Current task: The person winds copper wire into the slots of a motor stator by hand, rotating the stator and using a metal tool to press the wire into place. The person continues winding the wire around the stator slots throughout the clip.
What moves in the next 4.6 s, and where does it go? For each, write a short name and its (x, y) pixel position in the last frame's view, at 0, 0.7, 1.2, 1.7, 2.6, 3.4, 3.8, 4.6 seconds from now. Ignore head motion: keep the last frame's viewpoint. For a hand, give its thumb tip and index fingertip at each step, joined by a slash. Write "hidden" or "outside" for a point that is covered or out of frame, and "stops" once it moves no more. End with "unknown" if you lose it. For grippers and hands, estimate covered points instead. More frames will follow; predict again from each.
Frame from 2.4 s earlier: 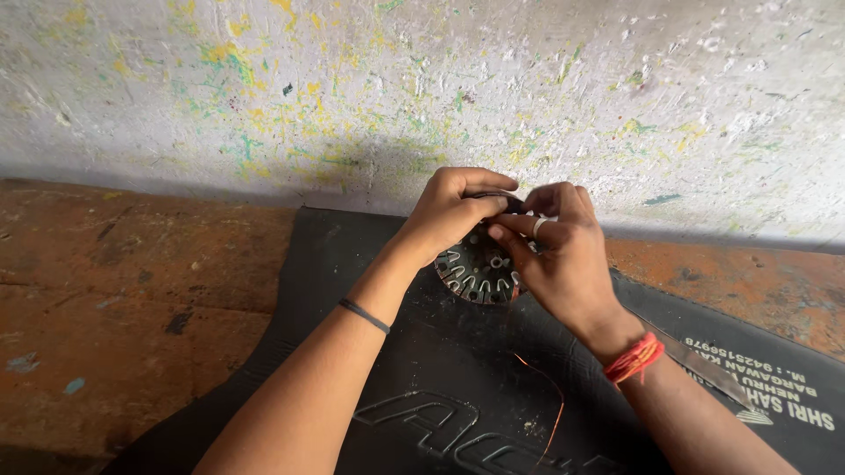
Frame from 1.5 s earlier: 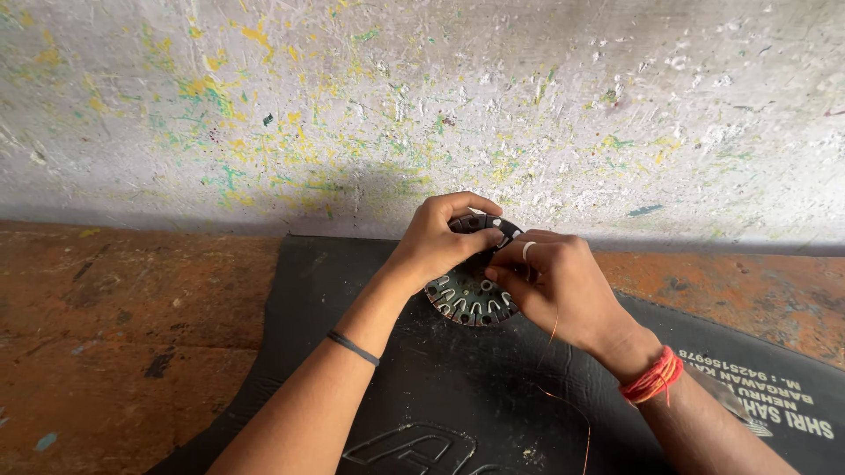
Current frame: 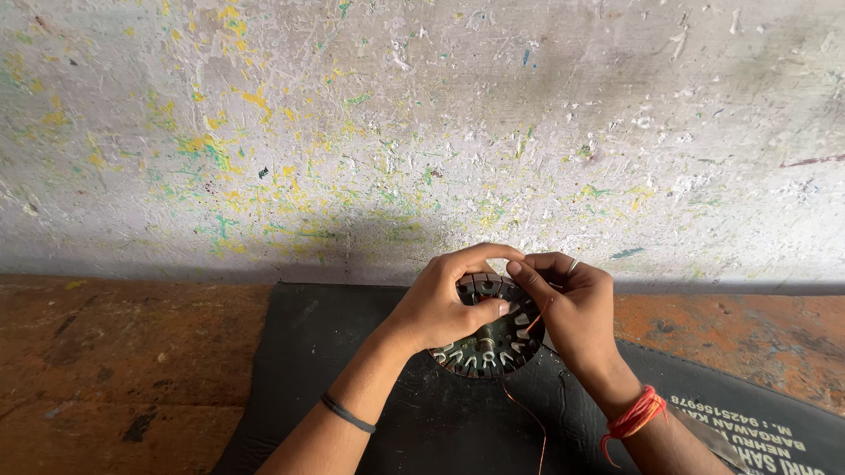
round metal motor stator: (486, 326) (480, 324) (477, 324) (475, 324) (470, 325) (475, 321) (471, 327) (469, 334)
thin copper wire: (512, 398) (523, 390) (529, 379) (526, 385) (516, 409) (461, 395) (449, 399) (439, 389)
left hand: (504, 311)/(521, 262) (485, 276)/(484, 299) (470, 261)/(486, 285) (477, 275)/(481, 294) (479, 280)/(485, 293) (483, 295)/(491, 274) (478, 294)/(488, 284) (478, 291)/(488, 290)
right hand: (518, 269)/(514, 268) (520, 270)/(513, 272) (515, 275)/(513, 275) (517, 282)/(516, 283) (504, 319)/(504, 315) (473, 393)/(448, 394) (409, 471)/(411, 472) (487, 323)/(482, 309)

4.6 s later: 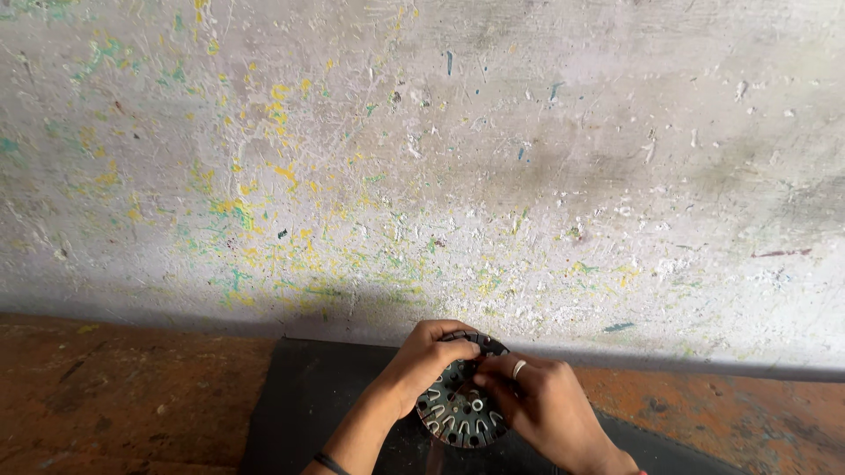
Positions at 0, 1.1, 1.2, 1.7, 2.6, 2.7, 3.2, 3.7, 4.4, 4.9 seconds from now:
round metal motor stator: (466, 392) (464, 389) (469, 391) (466, 392) (466, 376) (467, 381) (478, 390) (477, 386) (482, 389) (485, 393)
thin copper wire: (436, 446) hidden hidden hidden outside (491, 472) outside outside (496, 471) outside
left hand: (476, 350)/(485, 350) (472, 326)/(474, 351) (472, 324)/(466, 354) (468, 346)/(484, 350) (487, 363)/(486, 341) (486, 370)/(487, 342) (485, 365)/(499, 351) (500, 375)/(499, 353) (498, 376)/(505, 359) (499, 384)/(505, 362)
right hand: (483, 383)/(479, 368) (515, 379)/(504, 368) (513, 373)/(500, 345) (490, 397)/(472, 374) (477, 401)/(469, 398) (490, 380)/(479, 373) (514, 341)/(514, 333) (511, 342)/(514, 335) (514, 337)/(512, 330) (517, 336)/(517, 329)

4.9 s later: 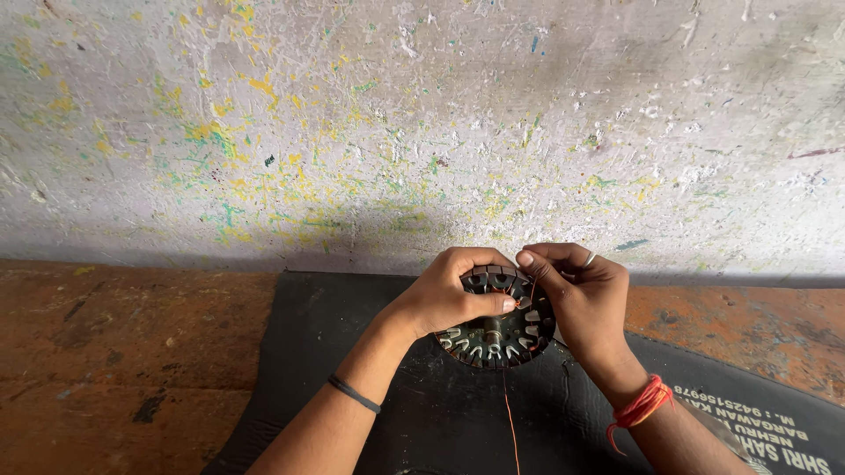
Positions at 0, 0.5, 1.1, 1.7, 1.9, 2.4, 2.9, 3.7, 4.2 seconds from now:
round metal motor stator: (494, 318) (492, 315) (482, 312) (476, 311) (479, 309) (469, 308) (464, 312) (438, 320) (428, 322)
thin copper wire: (507, 396) (506, 386) (516, 381) (468, 417) (422, 431) (429, 389) (417, 375) (390, 370) (392, 385)
long flat metal strip: (697, 418) (697, 418) (697, 418) (697, 418) (697, 418) (697, 418) (622, 374) (620, 164) (555, 194)
left hand: (509, 308)/(515, 287) (502, 294)/(520, 278) (481, 261)/(486, 286) (489, 268)/(495, 271) (489, 270)/(497, 260) (482, 272)/(480, 259) (463, 268)/(472, 255) (455, 259)/(457, 265) (444, 257)/(465, 257)
right hand: (528, 259)/(527, 253) (529, 262)/(521, 268) (532, 257)/(528, 264) (489, 312)/(498, 327) (468, 376)/(462, 378) (532, 275)/(548, 282) (589, 355)/(594, 346) (583, 238)/(585, 241) (543, 263)/(556, 301)

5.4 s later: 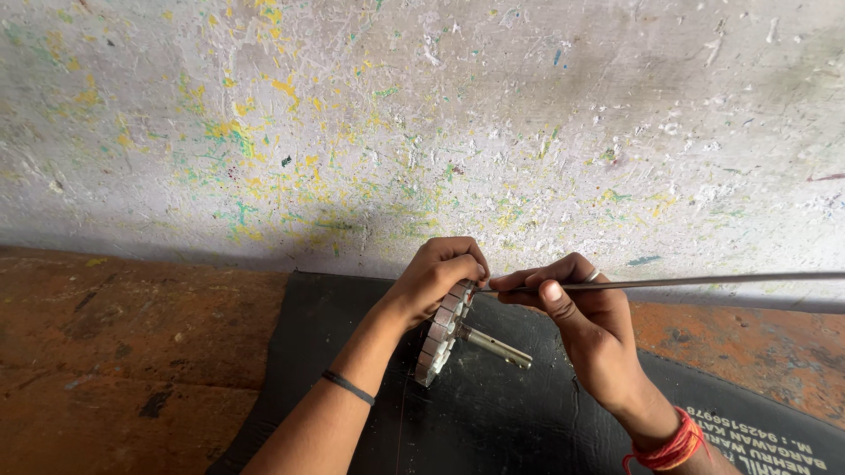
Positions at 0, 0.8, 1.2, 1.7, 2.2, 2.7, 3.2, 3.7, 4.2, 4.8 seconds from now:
round metal motor stator: (445, 330) (453, 334) (448, 331) (449, 331) (479, 332) (486, 331) stops
thin copper wire: (403, 402) (409, 408) (406, 405) (404, 400) (417, 400) (441, 402) stops
long flat metal strip: (673, 281) (661, 329) (675, 346) (676, 336) (711, 213) (695, 219) (689, 239) (679, 230) (714, 274) (713, 269)
left hand: (478, 267)/(484, 277) (485, 264)/(485, 290) (480, 264)/(479, 288) (481, 261)/(474, 289) (503, 254)/(464, 297) (496, 299)/(510, 290) (502, 305)/(514, 294) stops
right hand: (548, 281)/(533, 287) (532, 300)/(524, 308) (538, 303)/(527, 308) (536, 300)/(527, 310) (582, 264)/(585, 261) (571, 265)/(566, 264) (565, 270)/(561, 266) (564, 265)/(558, 272) (570, 284)/(566, 281) (550, 285)/(549, 287)

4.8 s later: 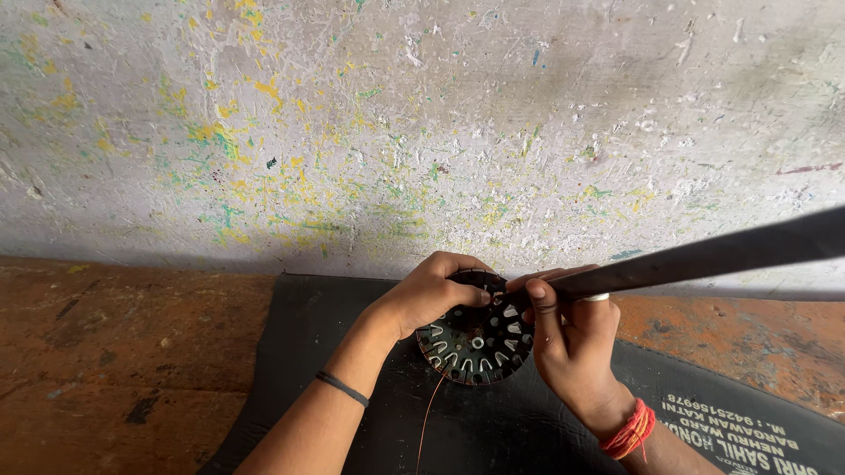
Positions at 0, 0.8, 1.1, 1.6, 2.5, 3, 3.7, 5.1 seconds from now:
thin copper wire: (432, 400) (430, 390) (425, 391) (425, 402) (434, 408) (515, 368) (537, 383) (540, 376)
long flat metal strip: (687, 261) (735, 266) (606, 223) (626, 366) (693, 428) stops
left hand: (487, 300)/(496, 290) (480, 293)/(481, 282) (468, 275)/(471, 275) (477, 280)/(480, 284) (480, 286)/(490, 277) (491, 316)/(495, 280) (508, 326)/(514, 274) (482, 301)/(502, 278)
right hand: (535, 280)/(534, 282) (640, 241)/(647, 242) (589, 254)/(602, 271) (577, 363)/(598, 357) (489, 328)/(480, 313) (502, 314)/(491, 306) (521, 278)/(522, 274) (517, 275)/(515, 278)

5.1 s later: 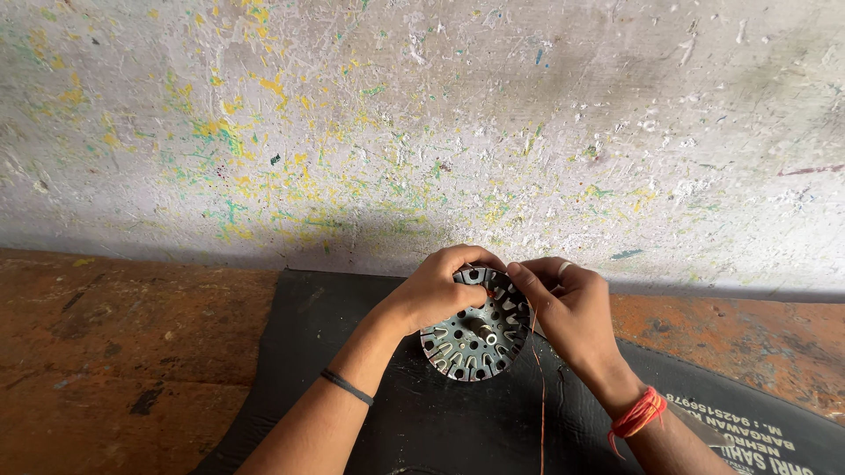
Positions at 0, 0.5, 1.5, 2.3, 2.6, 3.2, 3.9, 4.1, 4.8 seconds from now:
thin copper wire: (541, 372) (540, 376) (548, 383) (487, 403) (473, 460) (505, 324) (503, 418) (504, 428) (467, 396)
left hand: (482, 298)/(503, 274) (483, 293)/(496, 267) (487, 280)/(482, 300) (501, 298)/(503, 279) (500, 292)/(502, 273) (495, 289)/(499, 279) (497, 296)/(503, 279) (502, 300)/(504, 280) (482, 268)/(498, 276)
right hand: (517, 271)/(516, 274) (520, 279)/(518, 280) (505, 325)/(510, 332) (496, 402)/(517, 402) (489, 472)/(510, 462) (515, 327)/(500, 304) (496, 309)/(493, 303) (484, 335)/(496, 342) (518, 323)/(495, 309)

